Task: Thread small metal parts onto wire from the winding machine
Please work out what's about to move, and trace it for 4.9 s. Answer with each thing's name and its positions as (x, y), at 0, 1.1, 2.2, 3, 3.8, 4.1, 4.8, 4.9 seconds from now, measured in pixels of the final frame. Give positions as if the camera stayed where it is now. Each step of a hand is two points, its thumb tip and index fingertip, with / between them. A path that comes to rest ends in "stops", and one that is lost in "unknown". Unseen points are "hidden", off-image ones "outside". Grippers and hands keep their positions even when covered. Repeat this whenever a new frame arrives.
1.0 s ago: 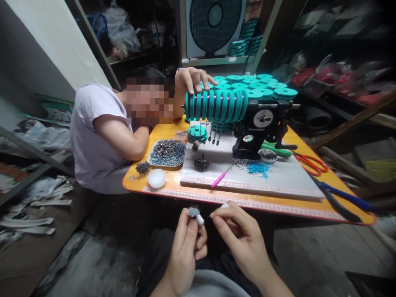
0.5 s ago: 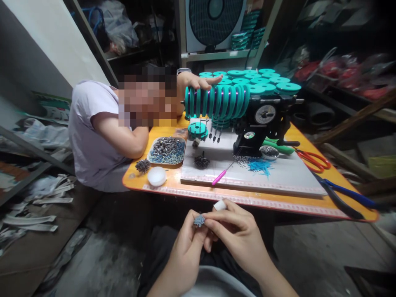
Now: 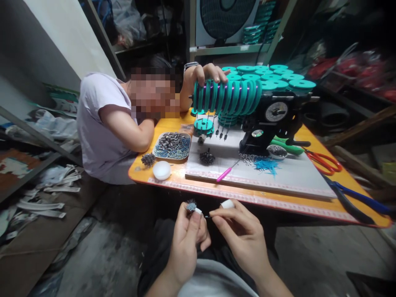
small bundle of blue-grey beads on wire loops: (191, 206) (179, 210) (203, 216) (195, 211) (197, 220) (197, 219) (201, 217) (202, 218)
left hand: (198, 210)/(198, 221) (188, 210)/(188, 223) (209, 220)/(207, 231) (203, 216)/(198, 226) (201, 222)/(198, 233) (202, 222)/(200, 234) (210, 220)/(205, 230) (210, 221)/(205, 230)
right hand: (214, 216)/(209, 217) (207, 225)/(204, 232) (213, 218)/(210, 223) (217, 214)/(213, 214) (212, 220)/(206, 222) (208, 222)/(204, 225) (217, 213)/(214, 215) (214, 214)/(209, 214)

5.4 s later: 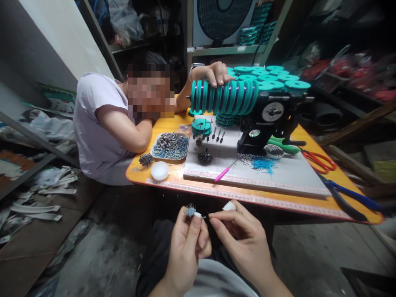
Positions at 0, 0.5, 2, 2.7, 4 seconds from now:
small bundle of blue-grey beads on wire loops: (190, 212) (189, 210) (156, 202) (187, 210) (199, 220)
left hand: (200, 213)/(197, 227) (200, 212)/(197, 225) (167, 198)/(175, 191) (207, 211)/(208, 216) (212, 224)/(209, 235)
right hand: (213, 218)/(208, 221) (211, 219)/(207, 224) (213, 218)/(210, 222) (216, 217)/(211, 223) (225, 221)/(216, 226)

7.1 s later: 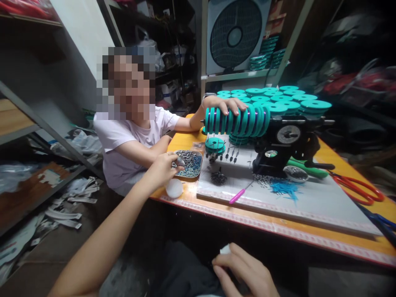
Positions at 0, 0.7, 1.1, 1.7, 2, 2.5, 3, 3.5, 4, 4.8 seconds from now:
small bundle of blue-grey beads on wire loops: (175, 163) (198, 227) (198, 226) (189, 236) (191, 242) (190, 245) (193, 247) (190, 248) (190, 226) (193, 230)
small blue and metal tube part: hidden (215, 250) (218, 250) (216, 252) (218, 259) (221, 263) (223, 268) (226, 263) (201, 245) hidden
left hand: (183, 169)/(183, 169) (213, 240)/(216, 246) (216, 244)/(219, 250) (215, 252)/(209, 253) (220, 260)/(212, 259) (221, 267)/(213, 264) (224, 271)/(218, 266) (223, 260)/(217, 264) (202, 226)/(203, 236) (216, 239)/(214, 236)

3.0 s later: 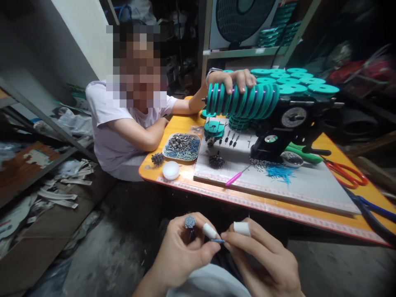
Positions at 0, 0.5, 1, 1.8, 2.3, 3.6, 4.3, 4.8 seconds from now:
small bundle of blue-grey beads on wire loops: (189, 223) (186, 224) (187, 205) (190, 209) (189, 217) (204, 213) (197, 209) (200, 210)
small blue and metal tube part: (218, 241) (221, 237) (197, 222) hidden hidden hidden hidden hidden
left hand: (218, 243)/(213, 240) (218, 235)/(212, 237) (199, 204)/(199, 213) (212, 216)/(209, 214) (217, 222)/(214, 215) (214, 216)/(210, 226) (208, 210)/(205, 223) (209, 212)/(205, 223)
right hand: (235, 240)/(223, 239) (229, 238)/(222, 235) (230, 227)/(224, 211) (224, 221)/(216, 218) (219, 222)/(211, 221) (220, 219)/(214, 221) (223, 219)/(217, 218) (219, 223)/(212, 224)

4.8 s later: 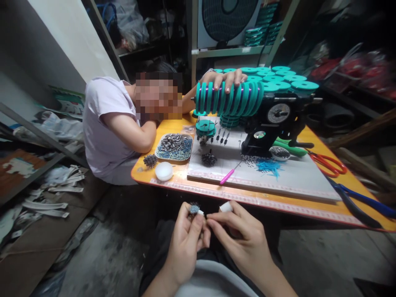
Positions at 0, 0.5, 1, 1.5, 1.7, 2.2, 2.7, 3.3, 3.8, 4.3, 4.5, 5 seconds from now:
small bundle of blue-grey beads on wire loops: (194, 210) (168, 213) (152, 190) (170, 196) (177, 198) (193, 204) (197, 232) (184, 229) (183, 231) (168, 214) (161, 207) (146, 192)
large bundle of dark grey beads on wire loops: (209, 159) (209, 159) (209, 159) (210, 158) (213, 160) (209, 201) (214, 224) (195, 229) (196, 232) (189, 238) (187, 226) (165, 186)
left hand: (202, 211)/(199, 222) (170, 208)/(169, 220) (169, 186)/(178, 197) (199, 155)/(215, 155) (205, 157)/(211, 157) (215, 206)/(213, 215) (208, 225)/(214, 225) (213, 222)/(209, 227) (214, 222)/(210, 232) (214, 224)/(214, 228) (208, 227)/(202, 221) (178, 191)/(171, 191)
right hand: (213, 221)/(206, 222) (205, 230)/(207, 243) (219, 230)/(218, 238) (227, 229)/(223, 236) (229, 226)/(225, 232) (237, 215)/(233, 220) (230, 217)/(227, 224) (234, 218)/(230, 222) (229, 220)/(225, 222) (221, 228)/(213, 213) (217, 231)/(213, 229) (235, 245)/(228, 247)

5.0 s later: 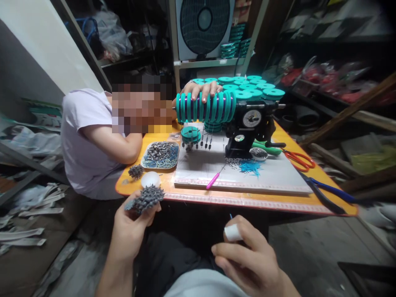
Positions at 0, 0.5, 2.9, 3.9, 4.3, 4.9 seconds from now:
small bundle of blue-grey beads on wire loops: (129, 205) (184, 163) (145, 146) (182, 216) (181, 217) (178, 226)
large bundle of dark grey beads on wire loops: (149, 197) (192, 163) (191, 171) stops
small blue and metal tube part: (231, 217) (239, 230) (226, 219) hidden hidden (221, 212)
left hand: (162, 201)/(156, 201) (185, 168)/(188, 163) (154, 153)/(152, 151) (204, 226)/(198, 226) (205, 228)/(198, 227) (205, 231)/(195, 229)
right hand: (219, 250)/(213, 253) (243, 278)/(237, 296) (218, 242)/(215, 243) (212, 225)/(210, 227) (211, 226)/(209, 228) (211, 230)/(198, 218)

